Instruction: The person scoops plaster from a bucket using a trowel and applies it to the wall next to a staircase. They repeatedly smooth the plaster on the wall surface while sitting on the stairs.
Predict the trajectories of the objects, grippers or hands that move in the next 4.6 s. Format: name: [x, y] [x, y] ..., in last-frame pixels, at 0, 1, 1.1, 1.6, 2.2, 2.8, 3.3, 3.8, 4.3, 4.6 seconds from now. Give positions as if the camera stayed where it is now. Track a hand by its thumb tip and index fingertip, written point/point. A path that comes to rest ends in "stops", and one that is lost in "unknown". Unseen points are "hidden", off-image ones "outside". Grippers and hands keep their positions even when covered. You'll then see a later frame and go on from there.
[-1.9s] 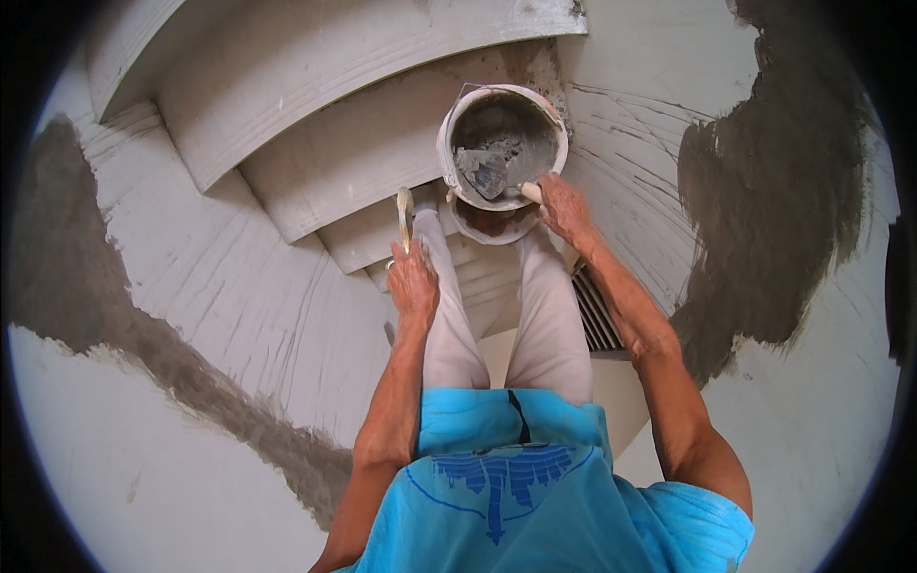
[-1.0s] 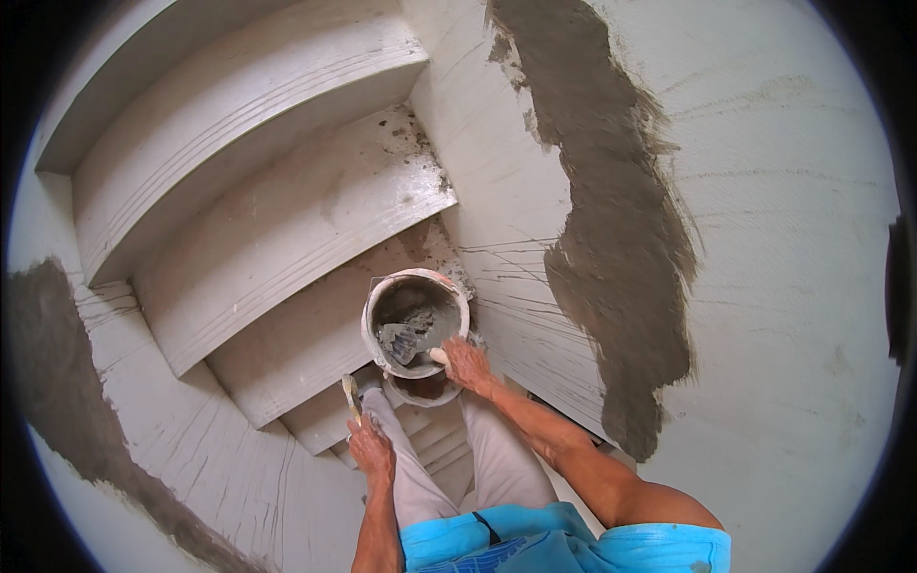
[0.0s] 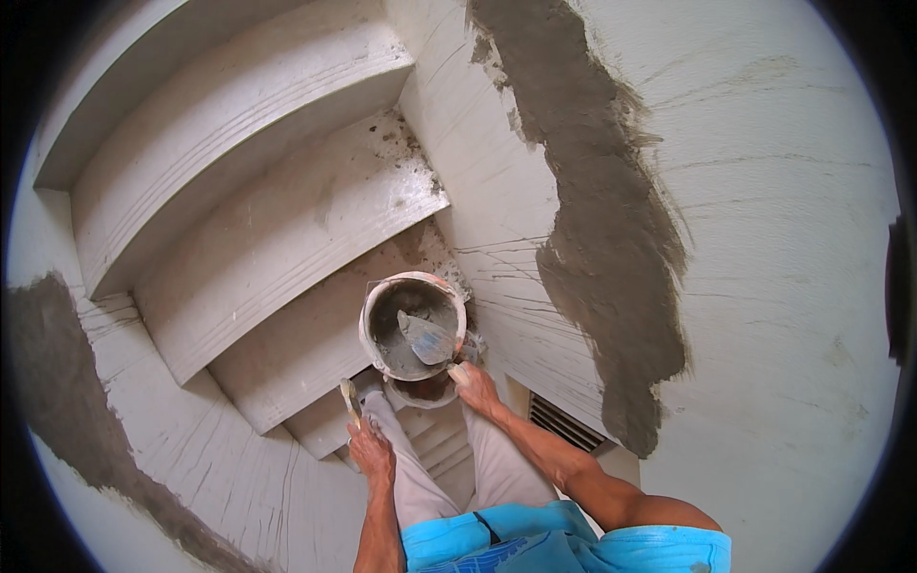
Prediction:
metal trowel with wooden handle: [440, 352] [458, 365] [458, 365] [462, 370] [512, 297] [514, 237] [513, 283] [516, 292] [532, 287] [539, 271]
small paintbrush: [351, 403] [352, 404] [352, 403] [354, 402] [355, 406] [322, 463] [331, 477] stops
left hand: [374, 424]/[366, 422] [375, 424]/[368, 423] [375, 424]/[369, 423] [377, 426]/[371, 423] [375, 428]/[368, 423] [345, 480]/[339, 474] [349, 489]/[345, 486] stops
right hand: [457, 386]/[462, 371] [458, 397]/[468, 385] [459, 398]/[468, 386] [462, 402]/[469, 391] [490, 352]/[490, 341] [486, 299]/[483, 286] [486, 340]/[486, 326] [488, 350]/[487, 334] [498, 343]/[495, 326] [505, 329]/[502, 310]

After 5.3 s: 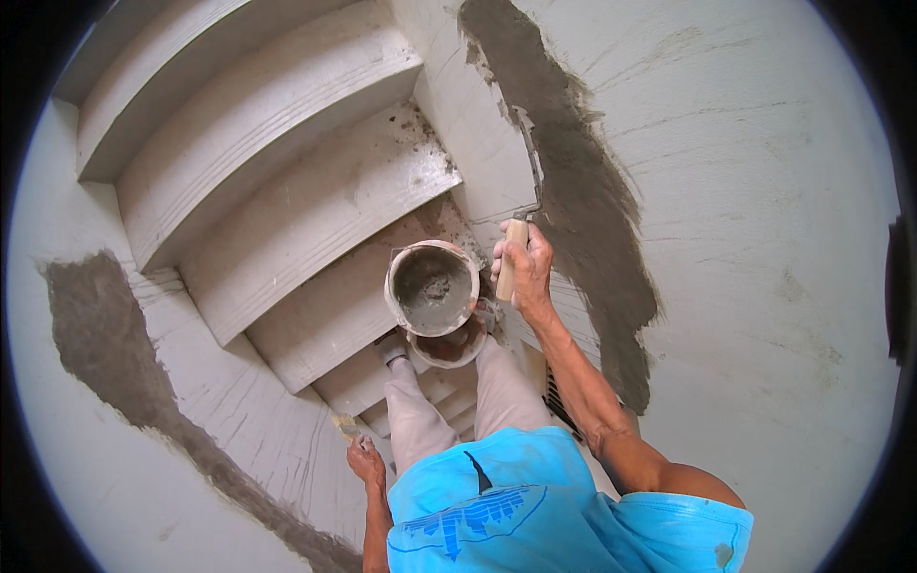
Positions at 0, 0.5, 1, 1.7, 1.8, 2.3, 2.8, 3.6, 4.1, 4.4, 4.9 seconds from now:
metal trowel with wooden handle: [536, 198] [542, 179] [557, 173] [543, 174] [538, 166] [562, 170] [548, 183] [571, 167] [546, 147] [559, 177] [582, 196]
small paintbrush: [351, 431] [345, 428] [339, 416] [339, 413] [338, 414] [336, 413] [336, 418] [332, 411] stops
left hand: [368, 438]/[364, 437] [363, 433]/[358, 433] [357, 426]/[353, 424] [356, 423]/[352, 421] [355, 424]/[350, 422] [353, 423]/[349, 422] [352, 427]/[350, 427] [350, 422]/[347, 421] stops
right hand: [508, 242]/[503, 229] [516, 223]/[506, 212] [545, 215]/[530, 207] [522, 223]/[508, 217] [519, 211]/[505, 206] [551, 209]/[534, 205] [527, 226]/[516, 221] [555, 204]/[539, 203] [529, 183]/[517, 183] [533, 213]/[519, 210] [565, 235]/[543, 231]

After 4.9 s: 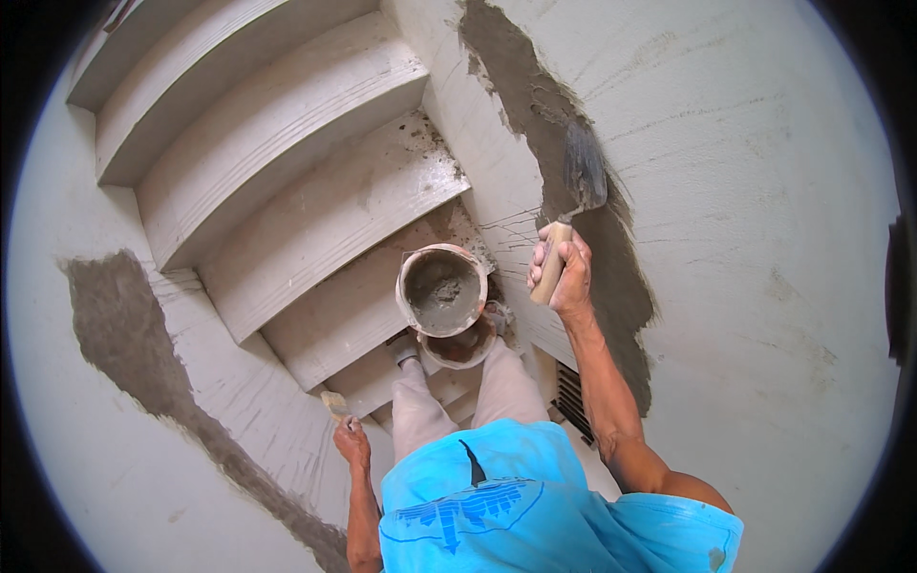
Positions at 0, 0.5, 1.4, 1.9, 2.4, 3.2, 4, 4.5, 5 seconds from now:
metal trowel with wooden handle: [580, 202] [536, 169] [573, 201] [551, 185] [572, 219] [543, 182] [551, 199] [559, 207] [572, 227]
right hand: [563, 239]/[543, 236] [518, 205]/[507, 206] [552, 235]/[537, 231] [534, 221]/[520, 219] [549, 251]/[532, 246] [519, 223]/[507, 216] [521, 231]/[511, 223] [528, 242]/[517, 233] [538, 260]/[526, 250]

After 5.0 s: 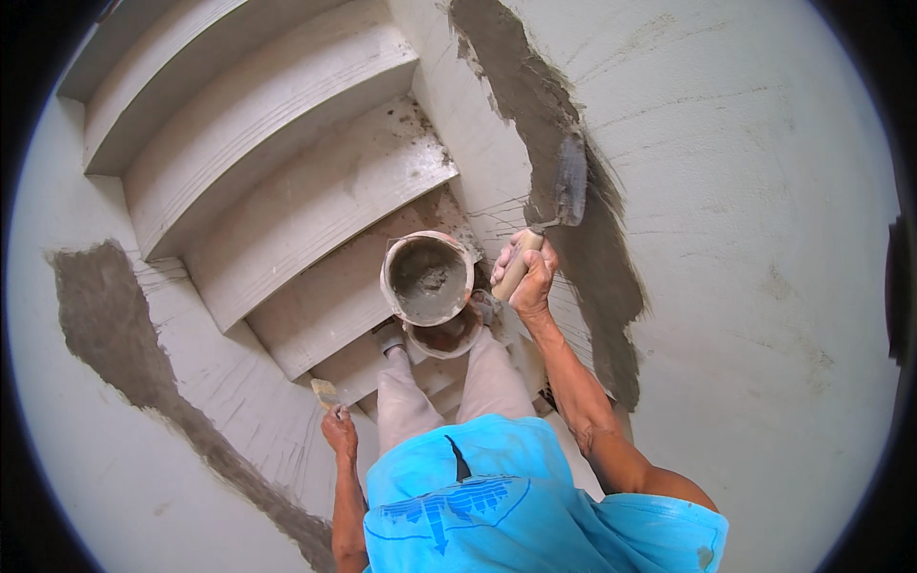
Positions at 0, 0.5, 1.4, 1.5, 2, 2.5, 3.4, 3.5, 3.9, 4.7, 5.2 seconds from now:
metal trowel with wooden handle: [562, 216] [555, 185] [566, 208] [569, 214] [561, 195] [525, 155] [536, 162] [538, 166] [535, 165] [529, 169] [546, 199]
right hand: [526, 249]/[514, 238] [527, 222]/[518, 216] [539, 244]/[529, 238] [540, 251]/[530, 244] [537, 229]/[528, 226] [494, 190]/[491, 185] [499, 187]/[495, 182] [500, 195]/[497, 188] [492, 193]/[489, 187] [488, 200]/[485, 195] [500, 224]/[495, 216]

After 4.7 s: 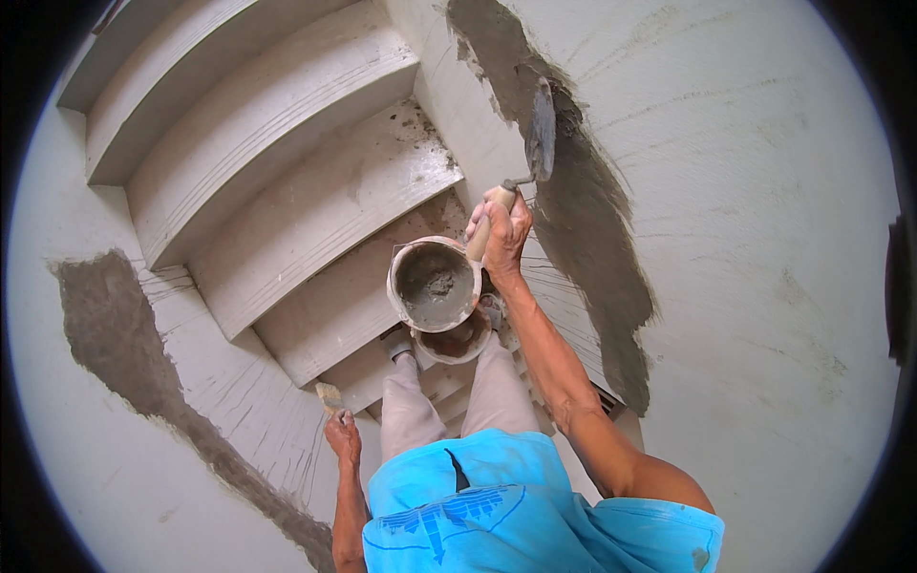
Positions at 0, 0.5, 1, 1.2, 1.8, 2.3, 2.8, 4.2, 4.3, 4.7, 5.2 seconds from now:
metal trowel with wooden handle: [533, 172] [551, 202] [564, 213] [549, 207] [578, 230] [562, 204] [569, 209] [576, 222] [574, 223] [571, 221] [566, 221]
right hand: [492, 204]/[489, 199] [504, 229]/[500, 221] [521, 239]/[516, 232] [511, 240]/[505, 232] [551, 268]/[541, 259] [542, 244]/[534, 237] [543, 250]/[535, 243] [545, 256]/[538, 249] [542, 260]/[534, 253] [538, 254]/[528, 250] [534, 253]/[524, 247]

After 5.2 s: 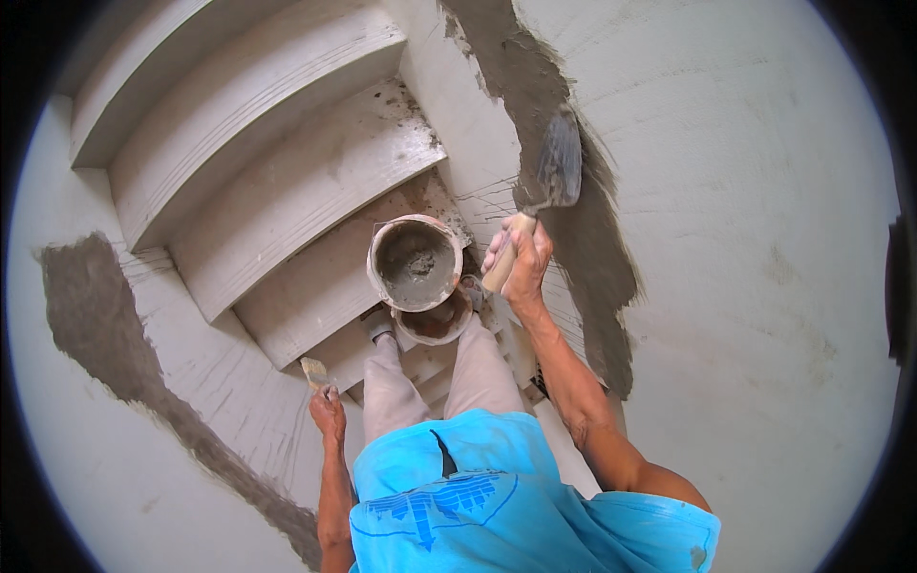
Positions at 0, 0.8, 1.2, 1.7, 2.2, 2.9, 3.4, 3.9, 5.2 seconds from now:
metal trowel with wooden handle: [550, 198] [526, 178] [551, 199] [537, 178] [535, 159] [555, 209] [564, 209] [562, 189] [554, 204]
right hand: [516, 229]/[506, 224] [495, 212]/[490, 209] [514, 227]/[506, 221] [504, 209]/[497, 206] [498, 187]/[492, 183] [519, 238]/[511, 231] [539, 242]/[529, 237] [534, 225]/[525, 220] [528, 238]/[521, 233]

